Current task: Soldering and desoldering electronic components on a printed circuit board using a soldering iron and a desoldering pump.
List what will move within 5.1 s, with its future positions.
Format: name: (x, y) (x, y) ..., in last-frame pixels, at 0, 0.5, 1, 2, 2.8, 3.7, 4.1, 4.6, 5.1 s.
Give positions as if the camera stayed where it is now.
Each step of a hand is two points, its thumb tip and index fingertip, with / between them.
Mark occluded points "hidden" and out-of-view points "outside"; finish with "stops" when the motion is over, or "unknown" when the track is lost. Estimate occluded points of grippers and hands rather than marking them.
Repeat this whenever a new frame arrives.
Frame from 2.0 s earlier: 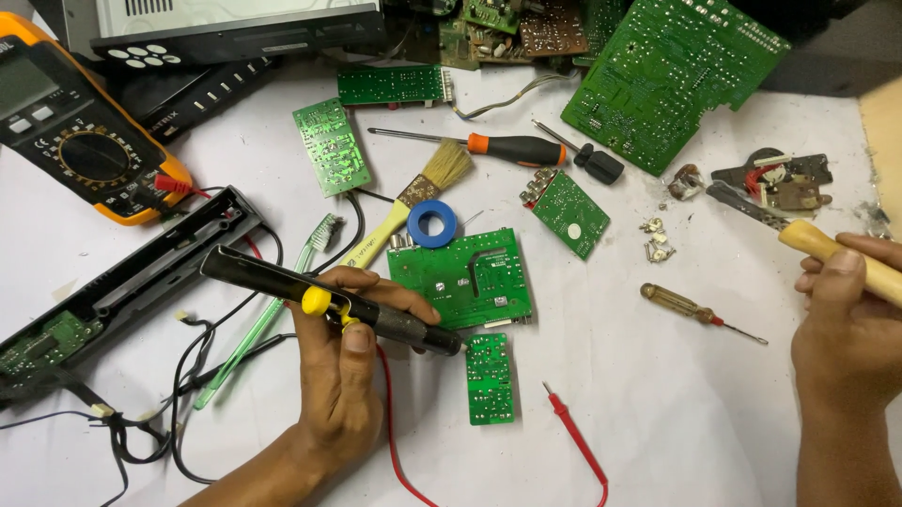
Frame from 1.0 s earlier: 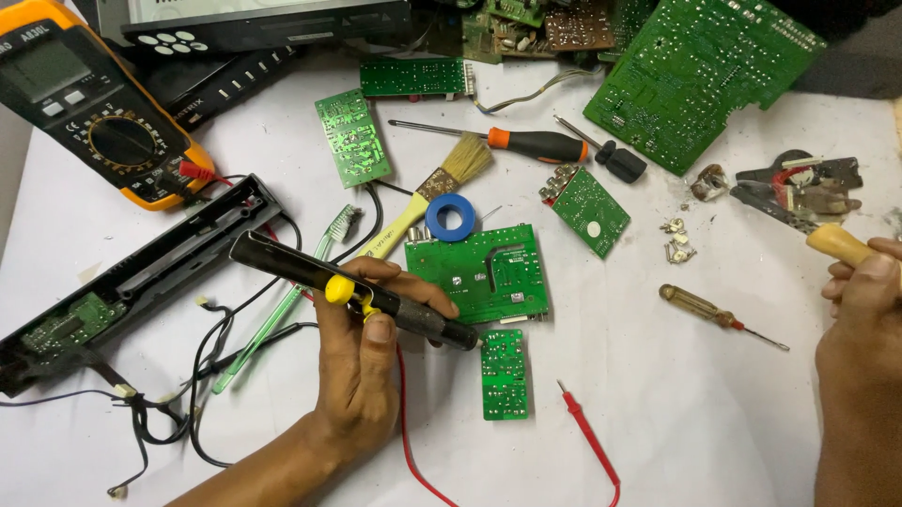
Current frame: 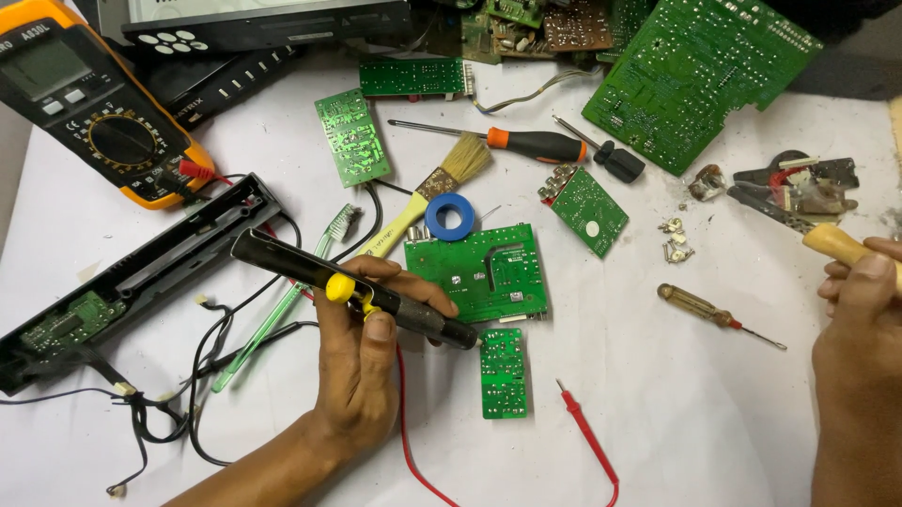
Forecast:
wooden-handled soldering iron: (815, 235) (815, 235) (814, 236) (793, 297) (674, 351) (654, 370) stops
right hand: (884, 263)/(868, 244) (884, 260)/(867, 243) (883, 261)/(868, 245) (813, 334)/(799, 318) (744, 339)/(723, 349) (715, 348)/(712, 358) (713, 352)/(703, 364) stops

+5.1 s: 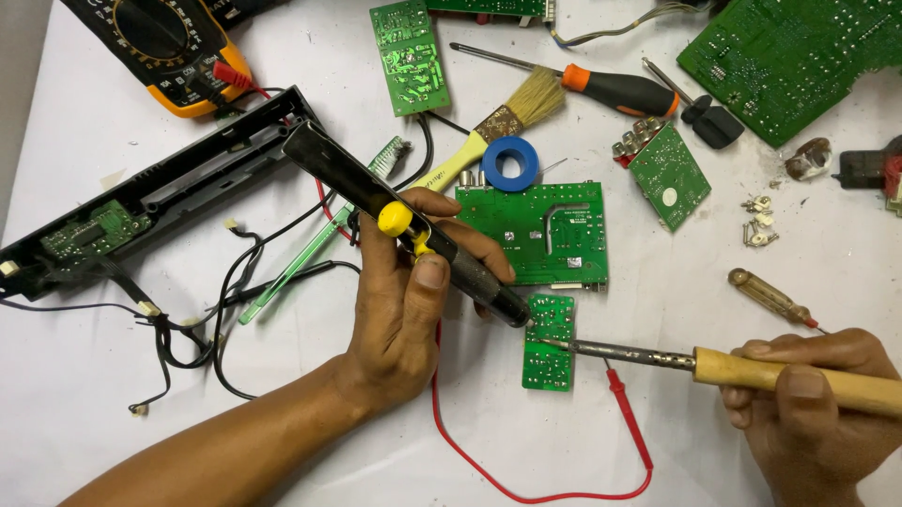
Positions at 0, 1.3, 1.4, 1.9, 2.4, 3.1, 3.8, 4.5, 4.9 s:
wooden-handled soldering iron: (706, 365) (707, 360) (706, 361) (721, 350) (748, 345) (739, 346) stops
left hand: (430, 259)/(449, 223) (420, 244)/(436, 212) stops
right hand: (791, 356)/(769, 367) (796, 365)/(777, 359) (795, 361)/(775, 361) (818, 353)/(777, 353) (848, 350)/(805, 348) (836, 344)/(808, 348) (836, 343)/(805, 347) (838, 342)/(807, 346) (831, 349)/(802, 348)

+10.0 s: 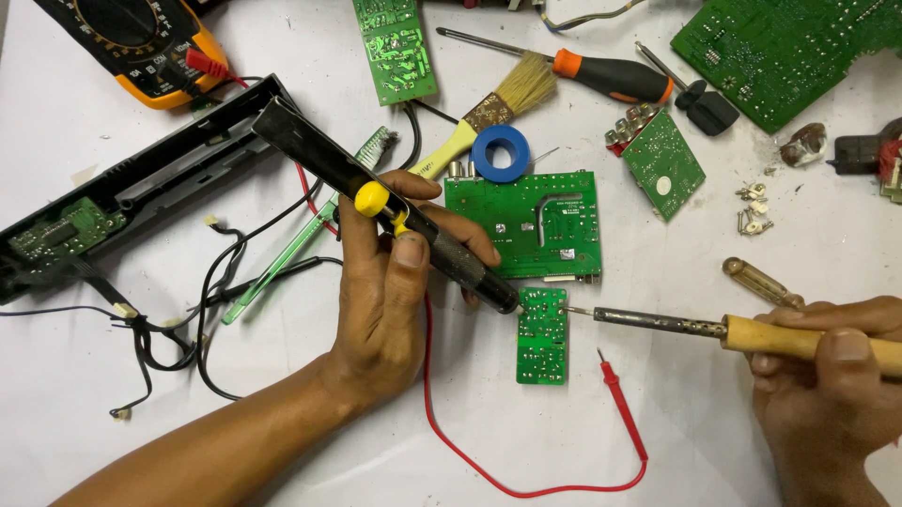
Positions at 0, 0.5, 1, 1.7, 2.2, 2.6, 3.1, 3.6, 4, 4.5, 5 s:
black and yellow desoldering pump: (386, 204) (386, 204) (387, 204) (383, 206) (377, 206) (376, 210) (376, 210) (378, 216) (380, 240) (394, 267) (378, 225)
wooden-handled soldering iron: (734, 332) (732, 333) (739, 332) (735, 325) (794, 288) (871, 248) (849, 273) (801, 330) (786, 335) (750, 368) (756, 360)
left hand: (407, 236)/(429, 206) (407, 237)/(429, 206) (409, 236)/(430, 202) (405, 237)/(423, 207) (400, 233)/(407, 206) (400, 235)/(409, 212) (399, 242)/(408, 216) (398, 251)/(412, 227) (408, 282)/(423, 248) (435, 317)/(444, 278) (405, 257)/(418, 235)
right hand: (828, 336)/(784, 332) (829, 329)/(785, 331) (830, 335)/(794, 336) (830, 329)/(791, 327) outside/(847, 290) (870, 304)/(891, 282) (860, 310)/(878, 319) (808, 322)/(849, 312) (810, 323)/(846, 323) (858, 378)/(809, 361) (864, 361)/(819, 355)

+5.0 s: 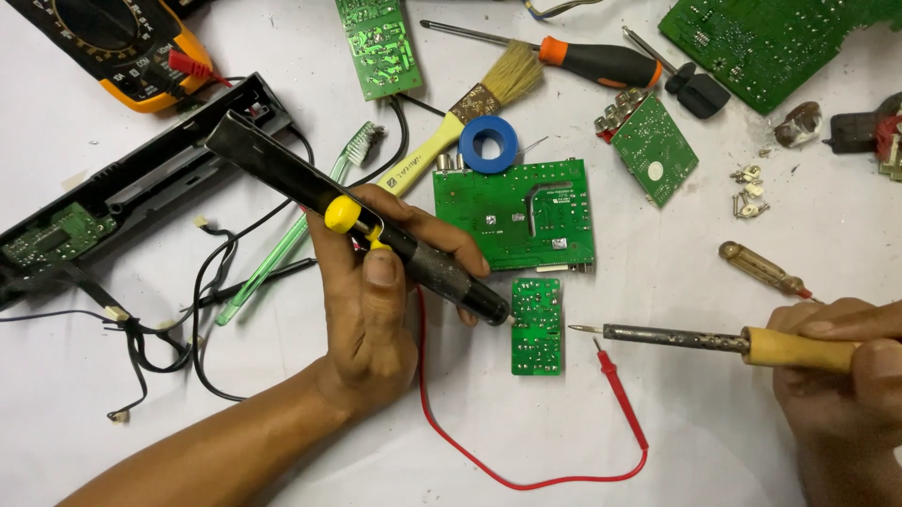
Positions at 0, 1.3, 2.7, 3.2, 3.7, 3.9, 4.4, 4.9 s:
black and yellow desoldering pump: (358, 220) (387, 244) (426, 260) (443, 297) (586, 345) (576, 352) (565, 321) (563, 325)
wooden-handled soldering iron: (757, 346) (724, 351) stops
left hand: (386, 251)/(401, 230) (420, 284)/(429, 251) (462, 311)/(468, 266) (487, 353)/(503, 292) (606, 415)/(600, 320) (604, 416)/(594, 329) (588, 394)/(585, 306) (590, 388)/(587, 311)
right hand: (867, 344)/(822, 339) (816, 349)/(796, 347) (820, 344)/(788, 344) (819, 345)/(794, 344) (818, 342)/(796, 340) (812, 342)/(784, 339) (818, 345)/(782, 337) (823, 342)/(794, 340)

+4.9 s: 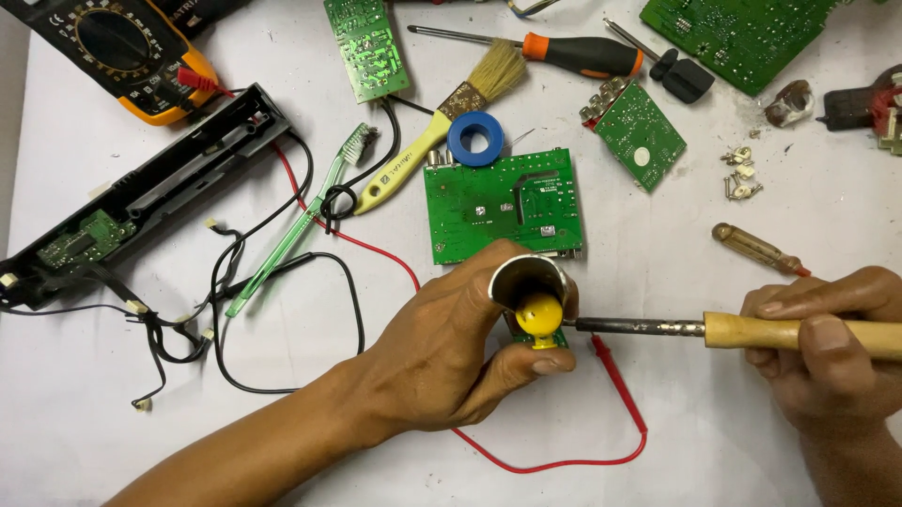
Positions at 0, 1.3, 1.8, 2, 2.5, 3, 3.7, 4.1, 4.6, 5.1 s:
black and yellow desoldering pump: (534, 300) (521, 342) (510, 255) (494, 239) (309, 128) (310, 135) (174, 172) (129, 198) (172, 121) (221, 121)
wooden-handled soldering iron: (716, 330) (828, 272) (820, 275) (823, 272) (770, 241) (749, 244) (772, 216) (766, 218) (754, 225) (697, 252)
small rectangular green circuit board: (536, 330) (528, 338) (528, 257) (520, 238) (505, 225) stops
medium green circuit board with metal connectors: (503, 206) (503, 206) (495, 161) (486, 143) (477, 134) stops
left hand: (561, 358)/(557, 286) (492, 341)/(495, 324) (523, 271)/(495, 238) (524, 271)/(494, 219) (313, 163)/(354, 137) (296, 128)/(315, 125) outside/(247, 251) outside/(176, 258) (21, 106)/(248, 192) (230, 146)/(275, 135)
right hand: (816, 318)/(789, 319) outside/(889, 261) outside/(885, 266) outside/(895, 261) (900, 268)/(844, 239) (857, 239)/(831, 252) (888, 209)/(844, 218) (881, 209)/(841, 218) (868, 212)/(829, 226) (774, 242)/(770, 250)

